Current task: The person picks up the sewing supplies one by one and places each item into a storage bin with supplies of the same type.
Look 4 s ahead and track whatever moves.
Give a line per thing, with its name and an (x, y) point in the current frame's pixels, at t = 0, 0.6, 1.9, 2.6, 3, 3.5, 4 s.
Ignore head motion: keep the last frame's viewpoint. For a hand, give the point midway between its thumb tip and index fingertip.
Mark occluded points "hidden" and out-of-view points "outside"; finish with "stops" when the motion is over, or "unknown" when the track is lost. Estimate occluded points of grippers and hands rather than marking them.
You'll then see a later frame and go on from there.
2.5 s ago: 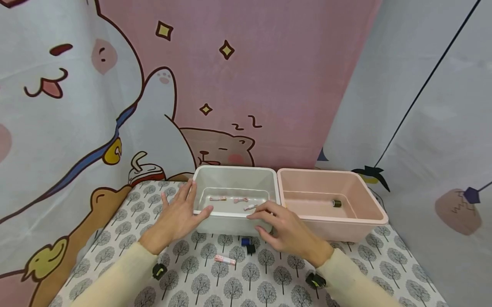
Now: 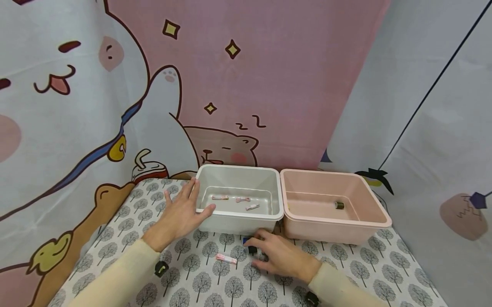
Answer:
black thread spool: (253, 250) (251, 253) (250, 247) (263, 229) (275, 215) (287, 203) (295, 195)
right hand: (252, 255) (252, 257) (250, 250) (265, 231) (277, 216) (289, 205) (298, 197)

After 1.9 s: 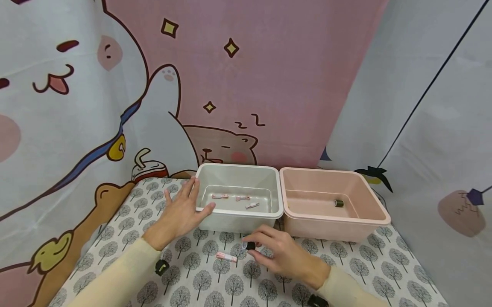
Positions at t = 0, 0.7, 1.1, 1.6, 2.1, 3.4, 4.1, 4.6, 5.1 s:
black thread spool: (250, 246) (263, 227) (274, 213) (286, 202) (294, 193) (301, 179) (305, 174) (304, 172) (300, 201)
right hand: (250, 249) (265, 229) (277, 214) (289, 203) (297, 195) (307, 180) (309, 175) stops

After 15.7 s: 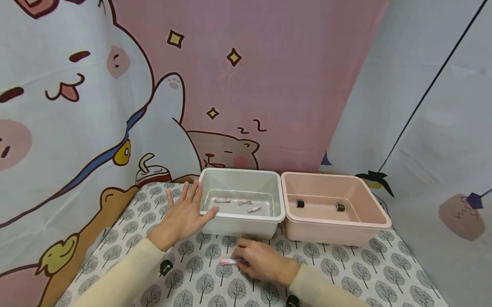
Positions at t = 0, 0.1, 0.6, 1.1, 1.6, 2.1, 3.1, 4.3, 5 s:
pink and white needle tube: (231, 262) (232, 262) (239, 261) (243, 252) (250, 237) (256, 223) (257, 202) (253, 180) (245, 176)
right hand: (240, 264) (242, 264) (250, 264) (254, 255) (261, 240) (268, 227) (267, 205) (263, 183) (257, 177)

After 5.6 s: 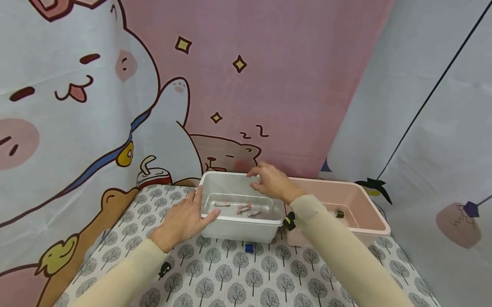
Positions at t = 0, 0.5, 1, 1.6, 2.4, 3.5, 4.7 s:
right hand: (254, 182) (255, 188) (255, 204) (253, 218) (251, 240) (254, 254) (251, 256)

